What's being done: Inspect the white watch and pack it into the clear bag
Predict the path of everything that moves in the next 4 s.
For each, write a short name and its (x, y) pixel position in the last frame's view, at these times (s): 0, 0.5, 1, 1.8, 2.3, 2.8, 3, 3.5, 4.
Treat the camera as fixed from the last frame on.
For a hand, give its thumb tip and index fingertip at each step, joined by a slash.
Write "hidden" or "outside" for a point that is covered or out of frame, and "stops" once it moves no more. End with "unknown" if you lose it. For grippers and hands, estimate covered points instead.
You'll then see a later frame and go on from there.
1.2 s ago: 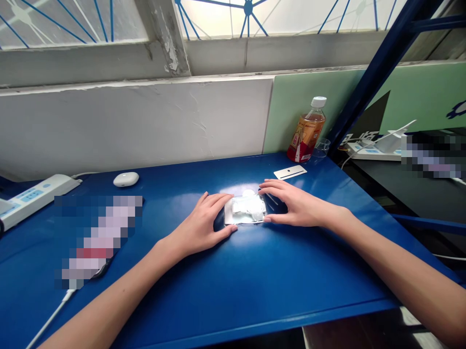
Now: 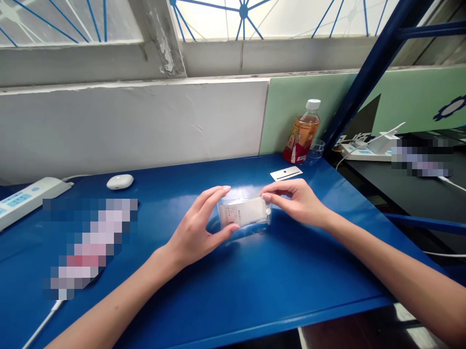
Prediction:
left hand: (234, 224)/(232, 191) (236, 232)/(237, 201) (237, 233)/(238, 203) (237, 231)/(239, 203) (237, 231)/(237, 202) (235, 232)/(231, 199) (236, 231)/(233, 201) (234, 227)/(232, 200) (233, 227)/(231, 199)
right hand: (262, 197)/(259, 200) (261, 205)/(256, 196) (263, 211)/(255, 200) (266, 211)/(252, 207) (272, 205)/(264, 205) (264, 213)/(254, 206) (262, 222)/(254, 205) (262, 212)/(258, 207) (265, 218)/(256, 204)

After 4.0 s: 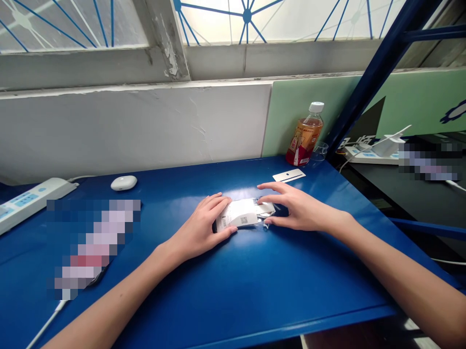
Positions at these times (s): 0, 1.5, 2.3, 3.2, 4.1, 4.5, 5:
white wristwatch: hidden (292, 185) (268, 198) (246, 194) (245, 190) (244, 185) (246, 184)
left hand: (236, 229)/(234, 201) (238, 234)/(235, 201) (266, 230)/(272, 229) (253, 206)/(269, 217) (249, 200)/(269, 211) (250, 192)/(272, 204) (254, 196)/(272, 203)
right hand: (268, 221)/(259, 206) (295, 164)/(286, 177) (264, 181)/(269, 192) (249, 168)/(225, 174) (247, 162)/(220, 173) (250, 156)/(222, 164) (251, 155)/(224, 163)

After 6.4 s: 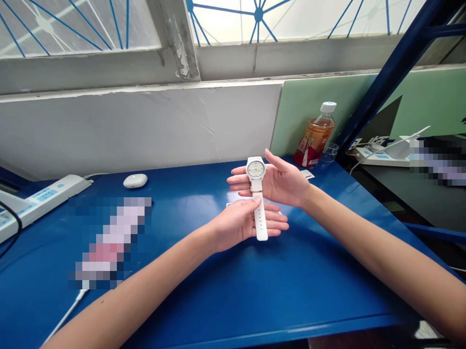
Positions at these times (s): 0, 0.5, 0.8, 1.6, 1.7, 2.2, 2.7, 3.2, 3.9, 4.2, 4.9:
white wristwatch: (257, 187) (261, 184) (266, 190) (260, 192) (260, 191) (258, 193) (259, 194) (258, 194) (267, 177) (260, 183) (259, 188)
left hand: (263, 197)/(281, 212) (264, 193)/(275, 202) (263, 192)/(282, 203) (273, 204)/(281, 211) (271, 204)/(280, 210) (270, 208)/(282, 213) (269, 210)/(282, 213) (268, 212)/(279, 212) (250, 186)/(267, 187) (270, 200)/(270, 192) (269, 196)/(272, 207)
right hand: (263, 153)/(236, 173) (262, 157)/(241, 166) (256, 158)/(257, 170) (250, 169)/(239, 170) (251, 168)/(239, 168) (253, 169)/(238, 173) (258, 160)/(237, 174) (259, 163)/(237, 173) (271, 149)/(267, 155) (256, 163)/(259, 173) (282, 136)/(241, 166)

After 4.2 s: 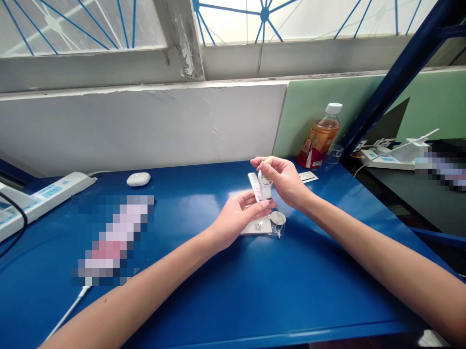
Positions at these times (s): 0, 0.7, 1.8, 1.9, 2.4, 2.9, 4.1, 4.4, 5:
white wristwatch: (263, 184) (262, 189) (274, 199) (276, 198) (283, 204) (274, 206) (268, 211) hidden hidden
left hand: (273, 201)/(273, 193) (272, 197)/(275, 208) (265, 212)/(266, 193) (263, 225)/(263, 192) (253, 230)/(250, 205) (250, 228)/(247, 207) stops
right hand: (259, 163)/(262, 174) (287, 137)/(245, 166) (278, 199)/(273, 195) (281, 196)/(276, 194) (291, 199)/(287, 202) (277, 206)/(275, 205) (278, 216)/(270, 217) (278, 217)/(273, 211) (272, 219)/(267, 223)

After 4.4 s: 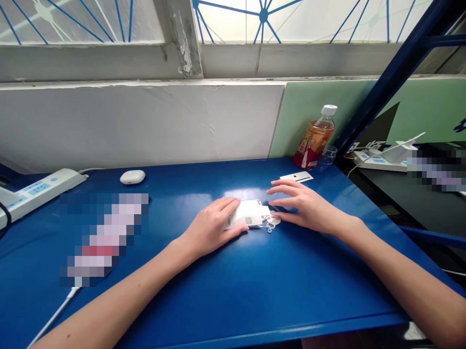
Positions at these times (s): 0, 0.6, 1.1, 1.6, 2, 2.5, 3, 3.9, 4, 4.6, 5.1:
right hand: (274, 216)/(269, 210) (268, 218)/(263, 222) (270, 224)/(263, 221) (272, 225)/(258, 221) (268, 233)/(257, 222) (274, 211)/(267, 211) (266, 223)/(255, 212) (263, 260)/(253, 209) (262, 264)/(254, 209) (263, 232)/(255, 208) (274, 208)/(256, 204)

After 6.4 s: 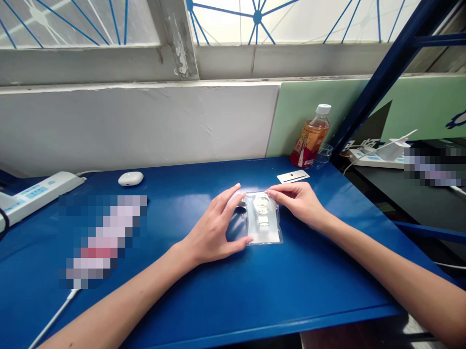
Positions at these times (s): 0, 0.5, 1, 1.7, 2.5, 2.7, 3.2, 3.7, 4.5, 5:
white wristwatch: (262, 212) (255, 218) (254, 218) (255, 220) (254, 216) stops
clear plastic bag with white card insert: (262, 218) (258, 226) (257, 225) (257, 226) (256, 223) stops
left hand: (249, 236)/(248, 194) (251, 253)/(250, 202) (253, 253)/(251, 202) (253, 254)/(250, 204) (254, 248)/(249, 200) (253, 248)/(248, 201) (253, 249)/(249, 199) (251, 244)/(242, 189) (250, 243)/(243, 192) (251, 245)/(246, 198)
right hand: (269, 194)/(264, 195) (266, 209)/(257, 198) (267, 247)/(253, 201) (267, 247)/(253, 202) (269, 253)/(255, 200) (270, 253)/(256, 199) (271, 253)/(256, 199) (269, 252)/(257, 199) (268, 251)/(257, 198) (268, 249)/(259, 194)

